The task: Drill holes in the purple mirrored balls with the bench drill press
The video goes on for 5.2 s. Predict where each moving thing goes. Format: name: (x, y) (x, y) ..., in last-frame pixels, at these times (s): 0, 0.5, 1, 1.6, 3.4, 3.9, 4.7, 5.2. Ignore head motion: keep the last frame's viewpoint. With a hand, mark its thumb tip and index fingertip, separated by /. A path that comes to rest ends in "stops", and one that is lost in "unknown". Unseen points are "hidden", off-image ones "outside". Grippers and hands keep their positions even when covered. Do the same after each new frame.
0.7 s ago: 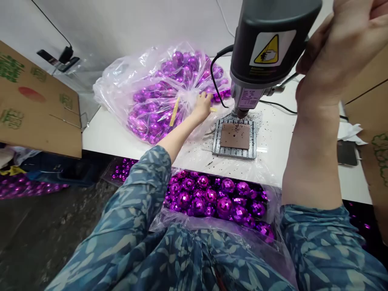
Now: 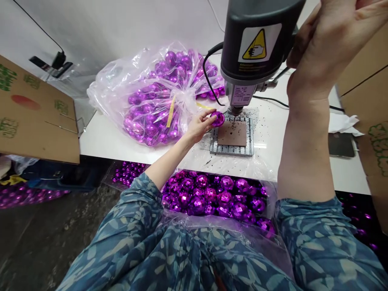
drill press feed lever: (285, 70) (284, 71) (284, 72) (277, 87) hidden (285, 73) stops
purple mirrored ball: (218, 119) (230, 126) (234, 129) (234, 129) hidden hidden hidden hidden
purple mirrored ball: hidden hidden hidden hidden hidden hidden (210, 112) (225, 124)
left hand: (217, 116)/(216, 111) (231, 130)/(229, 118) (235, 137)/(233, 122) (235, 137)/(232, 123) (211, 209)/(218, 194) (211, 102)/(214, 101) (208, 104)/(211, 102) (227, 129)/(222, 118)
right hand: outside/(338, 13) outside/(343, 13) outside/(343, 5) (316, 58)/(301, 98) unknown

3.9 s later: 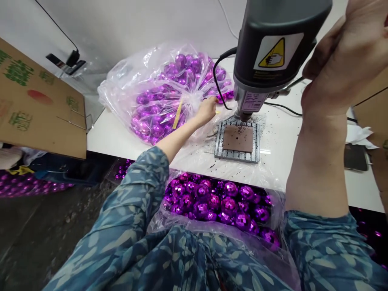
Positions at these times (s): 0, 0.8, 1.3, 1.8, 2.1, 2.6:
drill press feed lever: (298, 82) (299, 82) (297, 83) (297, 83) (297, 83) (294, 91)
purple mirrored ball: hidden (216, 115) (230, 129) (238, 133) stops
left hand: (218, 105)/(220, 105) (215, 108)/(218, 106) (233, 133)/(228, 123) (240, 141)/(238, 126) stops
right hand: outside/(360, 29) outside/(358, 32) outside/(355, 34) outside/(356, 36) outside/(358, 35) (363, 35)/(322, 89)

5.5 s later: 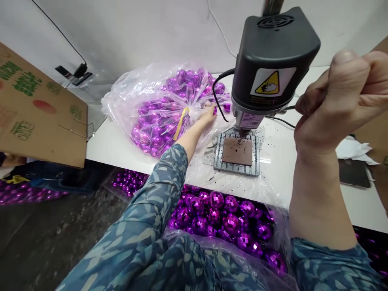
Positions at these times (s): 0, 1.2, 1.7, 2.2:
drill press feed lever: (293, 107) hidden hidden (286, 105)
purple mirrored ball: (213, 110) (152, 154) (322, 289) hidden
left hand: (216, 115)/(217, 107) (143, 147)/(146, 145) outside/(327, 266) (251, 194)/(262, 194)

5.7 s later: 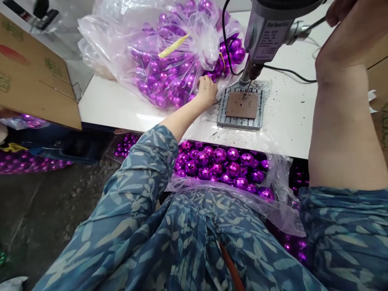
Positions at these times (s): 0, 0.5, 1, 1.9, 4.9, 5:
purple mirrored ball: hidden (216, 81) (229, 92) (244, 100) hidden hidden
left hand: (222, 83)/(214, 85) (222, 85)/(219, 78) (232, 83)/(231, 88) (244, 108)/(245, 93) (220, 76)/(219, 74) (221, 72)/(221, 74)

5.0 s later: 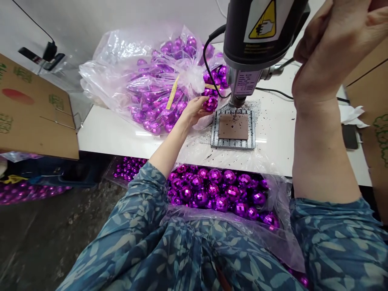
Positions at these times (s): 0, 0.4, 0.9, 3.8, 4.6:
purple mirrored ball: (210, 103) (228, 114) (235, 122) hidden hidden
purple mirrored ball: (207, 92) (207, 92) (207, 92) (206, 109) (231, 121)
left hand: (210, 97)/(210, 99) (229, 112)/(225, 109) (235, 129)/(232, 115) (210, 117)/(209, 104) (233, 128)/(231, 113)

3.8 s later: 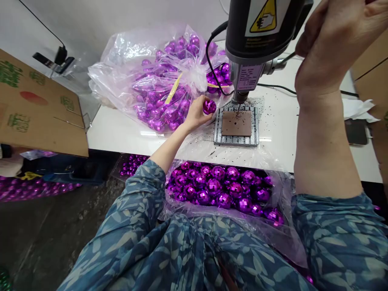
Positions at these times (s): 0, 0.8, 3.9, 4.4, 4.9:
purple mirrored ball: (209, 107) (234, 118) hidden hidden hidden
left hand: (213, 114)/(211, 102) (236, 125)/(233, 110) (217, 100)/(220, 100) (215, 96)/(214, 88) (217, 106)/(217, 94)
right hand: outside/(339, 1) outside/(346, 13) unknown

